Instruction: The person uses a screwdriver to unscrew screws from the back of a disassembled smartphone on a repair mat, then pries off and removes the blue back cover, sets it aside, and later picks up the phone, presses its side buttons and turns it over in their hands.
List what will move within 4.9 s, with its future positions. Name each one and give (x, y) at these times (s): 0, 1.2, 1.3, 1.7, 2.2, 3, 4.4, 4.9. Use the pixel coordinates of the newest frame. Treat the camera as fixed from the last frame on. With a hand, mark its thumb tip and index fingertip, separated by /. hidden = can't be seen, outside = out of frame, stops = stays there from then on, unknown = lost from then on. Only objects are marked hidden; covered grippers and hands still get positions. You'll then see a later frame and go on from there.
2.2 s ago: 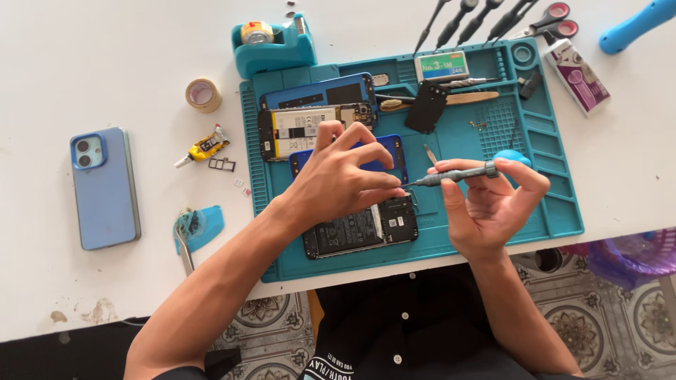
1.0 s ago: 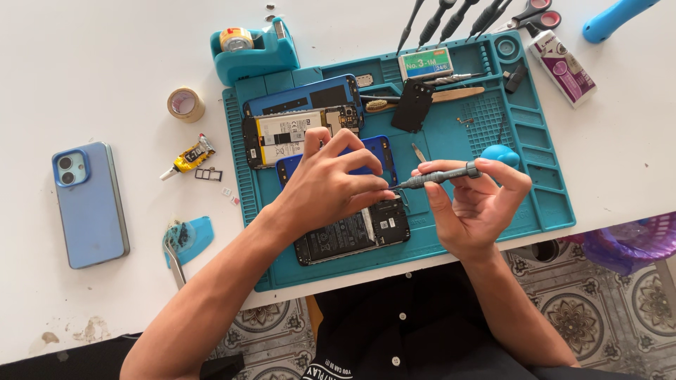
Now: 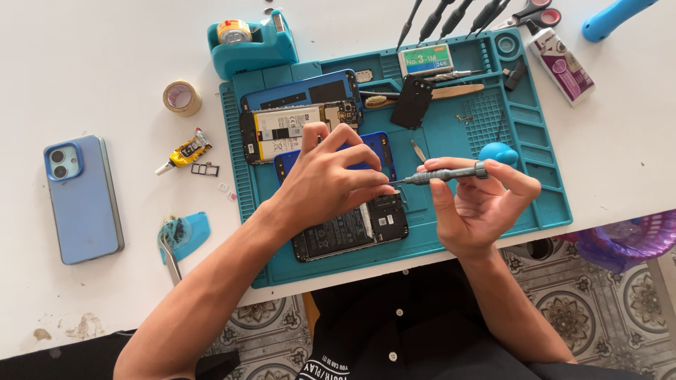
gray precision screwdriver: (444, 175) (436, 176) (435, 176) (435, 177) (405, 187) (381, 189) stops
left hand: (391, 200)/(381, 187) (389, 200)/(381, 187) (389, 200)/(381, 187) (394, 207)/(390, 172) (370, 159)/(377, 135) (365, 158)/(370, 144) (321, 110)/(322, 121) (318, 112)/(327, 129)
right hand: (434, 180)/(489, 161) (429, 183)/(478, 167) (429, 182)/(479, 168) (427, 184)/(473, 170) (404, 199)/(429, 176) (370, 201)/(383, 180) (369, 221)/(389, 191) (370, 201)/(388, 183)

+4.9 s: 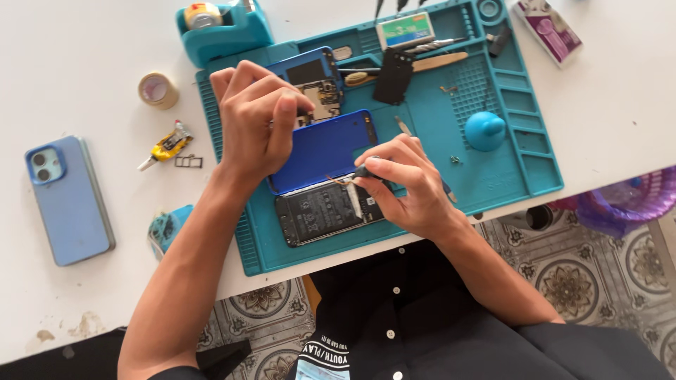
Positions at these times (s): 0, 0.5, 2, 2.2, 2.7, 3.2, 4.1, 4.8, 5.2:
gray precision screwdriver: (362, 172) (514, 131) (508, 129) (511, 134) (428, 168) (423, 166) (505, 135) (450, 152) (476, 152)
left hand: (293, 92)/(307, 110) (304, 95)/(316, 117) (304, 95)/(316, 113) (306, 95)/(317, 114) (314, 102)/(320, 119) (317, 104)/(321, 119) (360, 140)/(345, 140) (384, 197)/(386, 187) (400, 196)/(396, 171)
right hand: (356, 181)/(370, 160) (498, 132)/(547, 109) (494, 131)/(541, 102) (492, 131)/(545, 103) (408, 174)/(443, 137) (407, 174)/(440, 144) (493, 133)/(541, 116) (441, 157)/(490, 138) (472, 153)/(521, 143)

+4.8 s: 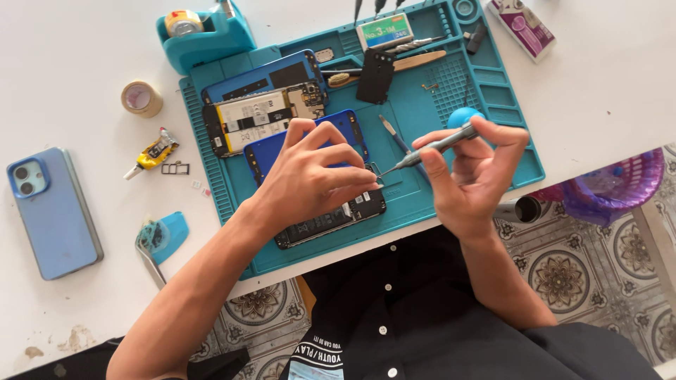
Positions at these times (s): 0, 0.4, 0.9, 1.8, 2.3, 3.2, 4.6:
gray precision screwdriver: (433, 148) (459, 147) (432, 151) (480, 134) (477, 133) (477, 131) (440, 140)
left hand: (371, 194)/(373, 185) (388, 193)/(382, 169) (378, 184)/(373, 171) (382, 160)/(387, 159) (390, 158)/(385, 154) (388, 152)/(382, 148) (393, 163)/(386, 151)
right hand: (425, 152)/(470, 132) (455, 147)/(501, 135) (434, 151)/(475, 136) (472, 132)/(512, 116) (465, 133)/(504, 115) (467, 130)/(505, 114) (433, 142)/(477, 120)

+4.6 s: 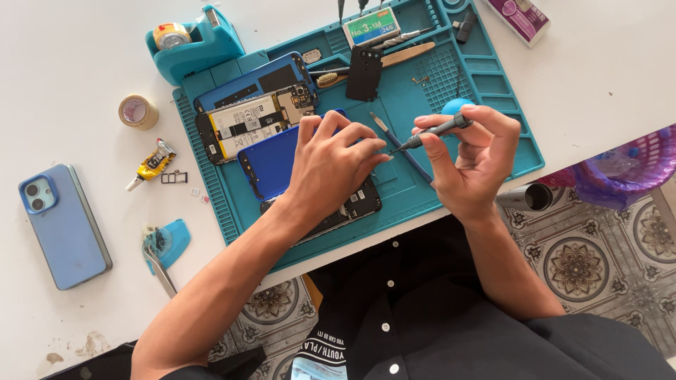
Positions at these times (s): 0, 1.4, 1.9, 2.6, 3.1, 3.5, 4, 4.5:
gray precision screwdriver: (431, 134) (385, 134) (417, 129) (418, 130) (418, 130) (418, 130) (422, 156) (409, 179)
left hand: (386, 160)/(380, 148) (344, 108)/(340, 105) (377, 151)/(366, 137) (370, 148)/(364, 140) (370, 148)/(366, 140) (372, 148)/(365, 144) (358, 136)/(339, 91) (130, 45)/(137, 83)
right hand: (424, 136)/(466, 111) (377, 139)/(406, 123) (419, 132)/(463, 115) (416, 134)/(461, 119) (416, 133)/(461, 119) (417, 132)/(464, 120) (416, 158)/(453, 135) (406, 186)/(432, 156)

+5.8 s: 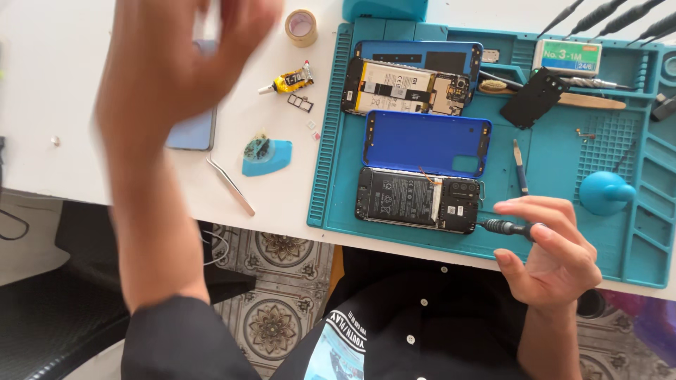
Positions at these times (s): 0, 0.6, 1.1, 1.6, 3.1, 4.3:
gray precision screwdriver: (509, 228) (502, 226) (502, 225) (502, 223) (592, 213) (642, 214)
curved metal tweezers: (232, 189) (268, 147) (292, 118) (284, 136) stops
right hand: (495, 250)/(539, 222) (485, 236)/(527, 216) (489, 242)/(520, 220) (484, 232)/(530, 212) (581, 215)/(654, 223) (627, 210)/outside

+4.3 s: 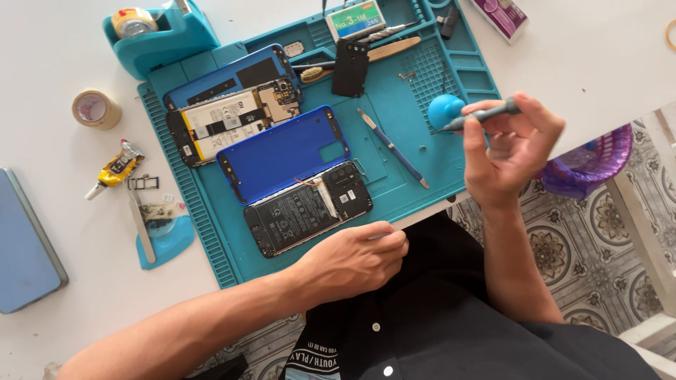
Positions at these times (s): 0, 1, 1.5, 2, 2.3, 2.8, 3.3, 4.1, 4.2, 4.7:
gray precision screwdriver: (477, 116) (380, 189) (378, 191) (377, 193) (376, 193) (376, 193) (375, 195) (351, 222) stops
left hand: (376, 260)/(381, 251) (379, 260)/(384, 254) (378, 259)/(380, 255) (377, 259)/(380, 256) (385, 281)/(393, 256) (376, 278)/(384, 247) (370, 285)/(381, 249) (351, 294)/(365, 259) (350, 294)/(365, 260) (344, 288)/(364, 256)
right hand: (468, 119)/(512, 100) (380, 198)/(405, 163) (380, 199)/(402, 165) (378, 203)/(402, 168) (378, 203)/(402, 167) (377, 204)/(401, 168) (375, 206)/(401, 173) (355, 243)/(355, 230) (350, 242)/(348, 223) (349, 243)/(343, 235)

